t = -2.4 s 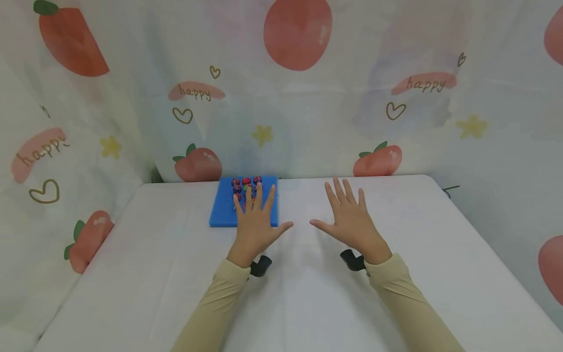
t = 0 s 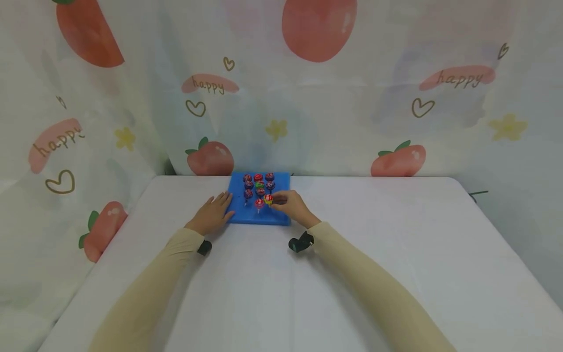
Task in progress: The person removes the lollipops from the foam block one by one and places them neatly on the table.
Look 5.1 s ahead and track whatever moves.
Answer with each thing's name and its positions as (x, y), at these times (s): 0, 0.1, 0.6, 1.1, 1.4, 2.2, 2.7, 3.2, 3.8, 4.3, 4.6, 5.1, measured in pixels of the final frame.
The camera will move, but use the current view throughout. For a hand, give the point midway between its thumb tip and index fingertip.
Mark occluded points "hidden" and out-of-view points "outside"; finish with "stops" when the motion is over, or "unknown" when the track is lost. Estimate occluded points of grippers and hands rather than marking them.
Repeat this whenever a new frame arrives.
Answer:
yellow lollipop: (268, 199) (268, 200) (268, 199) (272, 193) (283, 186) (348, 184) (369, 196) (360, 205) (355, 206) stops
right hand: (280, 202) (280, 203) (280, 202) (283, 196) (293, 190) (357, 192) (378, 203) (371, 210) stops

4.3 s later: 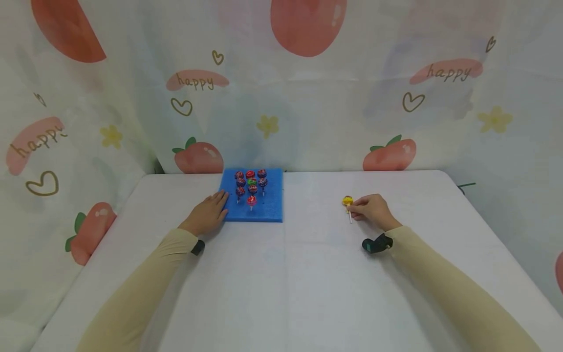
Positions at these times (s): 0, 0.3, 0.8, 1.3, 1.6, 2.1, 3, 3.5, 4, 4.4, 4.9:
right hand: (360, 208) (363, 208) (361, 209) (362, 207) (358, 210) (355, 211) (355, 212) (356, 212) (358, 204) (335, 183) (286, 190)

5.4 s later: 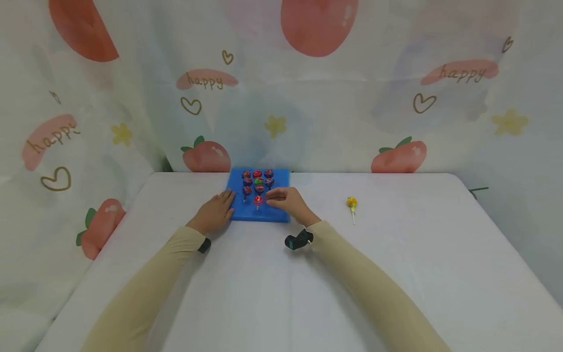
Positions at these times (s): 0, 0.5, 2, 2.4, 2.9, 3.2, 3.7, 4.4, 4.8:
purple lollipop: (269, 182) (269, 182) (270, 178) (280, 174) (317, 174) (347, 180) (365, 194) (365, 202) (365, 202)
right hand: (276, 199) (281, 192) (280, 183) (290, 180) (329, 181) (358, 188) (377, 201) (377, 209) (376, 209)

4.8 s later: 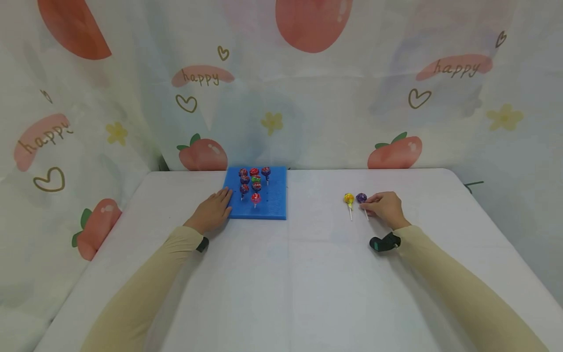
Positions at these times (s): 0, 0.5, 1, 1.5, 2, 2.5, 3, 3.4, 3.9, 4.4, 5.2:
purple lollipop: (257, 187) (257, 187) (257, 187) (257, 187) (257, 187) (257, 187) (255, 186) (255, 186) (263, 175) (287, 168) (337, 190)
right hand: (373, 205) (375, 205) (369, 191) (320, 170) (280, 188) (270, 190) (268, 191) (267, 191) (272, 181) (299, 176) (347, 198)

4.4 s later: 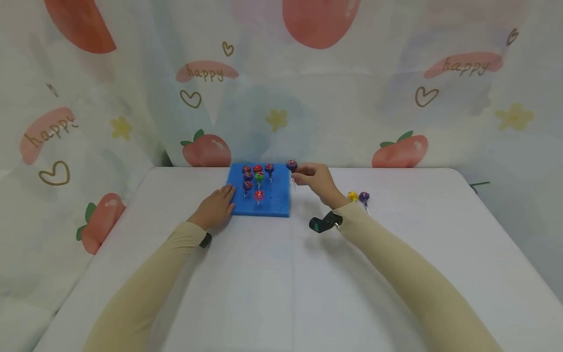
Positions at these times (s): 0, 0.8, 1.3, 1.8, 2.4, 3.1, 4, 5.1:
purple lollipop: (291, 165) (341, 189) (340, 196) stops
right hand: (303, 174) (351, 196) (352, 204) stops

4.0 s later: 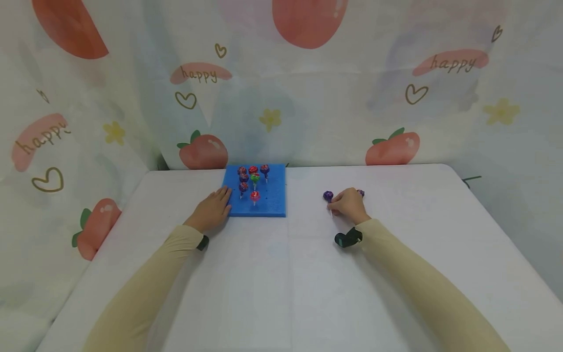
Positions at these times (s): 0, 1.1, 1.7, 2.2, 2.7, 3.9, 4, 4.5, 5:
right hand: (340, 206) (343, 203) (344, 205) (342, 205) (344, 205) (356, 196) (357, 192) (324, 177) (275, 192)

